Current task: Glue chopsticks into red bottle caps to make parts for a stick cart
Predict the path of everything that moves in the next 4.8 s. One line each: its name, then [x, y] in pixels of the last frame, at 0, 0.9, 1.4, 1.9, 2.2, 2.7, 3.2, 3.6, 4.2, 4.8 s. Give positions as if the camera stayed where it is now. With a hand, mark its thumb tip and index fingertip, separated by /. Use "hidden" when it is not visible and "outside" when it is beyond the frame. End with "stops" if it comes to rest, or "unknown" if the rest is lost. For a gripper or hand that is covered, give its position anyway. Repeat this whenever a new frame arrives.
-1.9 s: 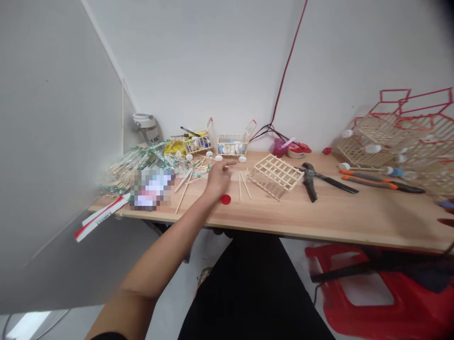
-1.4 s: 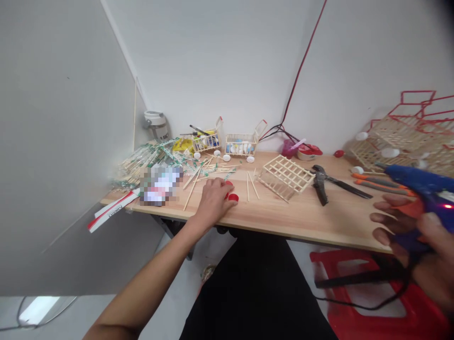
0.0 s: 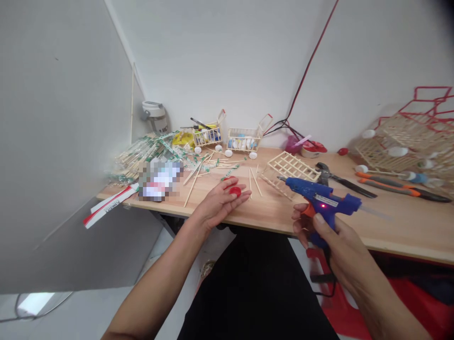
blue hot glue gun: [321, 198] [310, 204] [302, 199] [393, 173] [365, 167] [345, 159] [331, 153] [354, 149] [325, 134] [301, 159]
red bottle cap: [236, 192] [257, 208] [272, 212] [254, 176] [263, 175] [267, 160] [266, 151] [260, 151] [252, 144] [263, 154]
wooden stick basket frame: [291, 172] [291, 172] [291, 172] [291, 172] [291, 172] [290, 160] [285, 150] stops
left hand: [241, 194]/[239, 181] [266, 218]/[252, 198] [279, 220]/[276, 202] [258, 170]/[258, 175] [263, 167]/[266, 174] [271, 152]/[269, 158] [269, 146]/[267, 149] [264, 144]/[263, 149] [255, 141]/[255, 142] [265, 153]/[266, 148]
right hand: [310, 214]/[298, 207] [292, 215]/[286, 226] [276, 209]/[280, 211] [359, 175]/[349, 179] [348, 170]/[336, 170] [331, 162]/[323, 160] [317, 155]/[311, 153] [337, 153]/[328, 153] [326, 138]/[309, 147] [297, 164]/[291, 177]

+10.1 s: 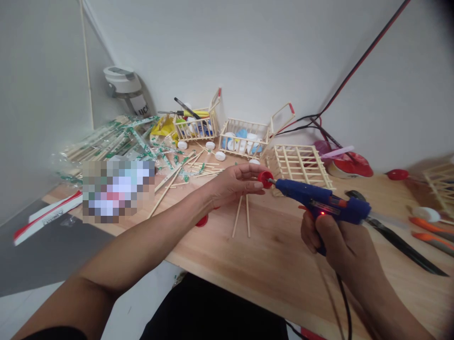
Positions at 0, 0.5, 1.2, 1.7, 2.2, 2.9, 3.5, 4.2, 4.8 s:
left hand: [266, 188]/[269, 172] [266, 188]/[269, 172] [266, 187]/[269, 172] [265, 184]/[269, 174] [266, 183]/[272, 176] [264, 178]/[273, 181] [264, 177]/[269, 185] stops

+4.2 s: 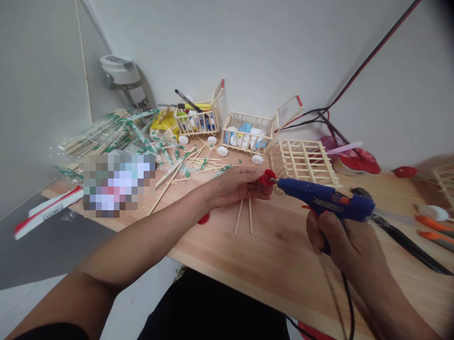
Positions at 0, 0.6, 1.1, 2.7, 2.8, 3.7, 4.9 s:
blue hot glue gun: [327, 199] [327, 199] [327, 200] hidden hidden outside hidden
red bottle cap: [269, 178] [269, 178] [269, 178] [268, 178] [267, 178] [265, 161] [259, 155]
left hand: [269, 173]/[273, 182] [269, 172]/[273, 181] [269, 172]/[273, 182] [268, 171]/[274, 178] [269, 172]/[273, 178] [262, 167]/[268, 156] [255, 158]/[260, 150]

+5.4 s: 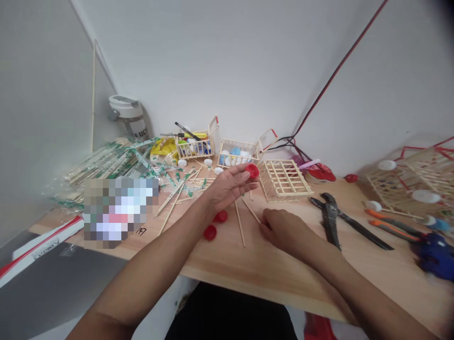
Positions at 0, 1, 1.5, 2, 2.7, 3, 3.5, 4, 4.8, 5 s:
red bottle cap: [252, 172] [272, 191] [275, 194] [275, 195] [275, 195] [275, 195] [276, 196] stops
wooden chopstick: [253, 214] [329, 170] [324, 174] [322, 175] [319, 175] [319, 176] [318, 176] [316, 177] stops
left hand: [251, 174]/[254, 167] [272, 194]/[274, 185] [273, 198]/[277, 188] [274, 198]/[277, 190] [275, 198]/[278, 190] stops
right hand: [265, 224]/[269, 231] [301, 181]/[303, 184] [294, 185]/[297, 187] [291, 186]/[295, 189] [289, 187]/[294, 191] [289, 187]/[293, 192] [289, 188]/[293, 193] [288, 189]/[292, 194] stops

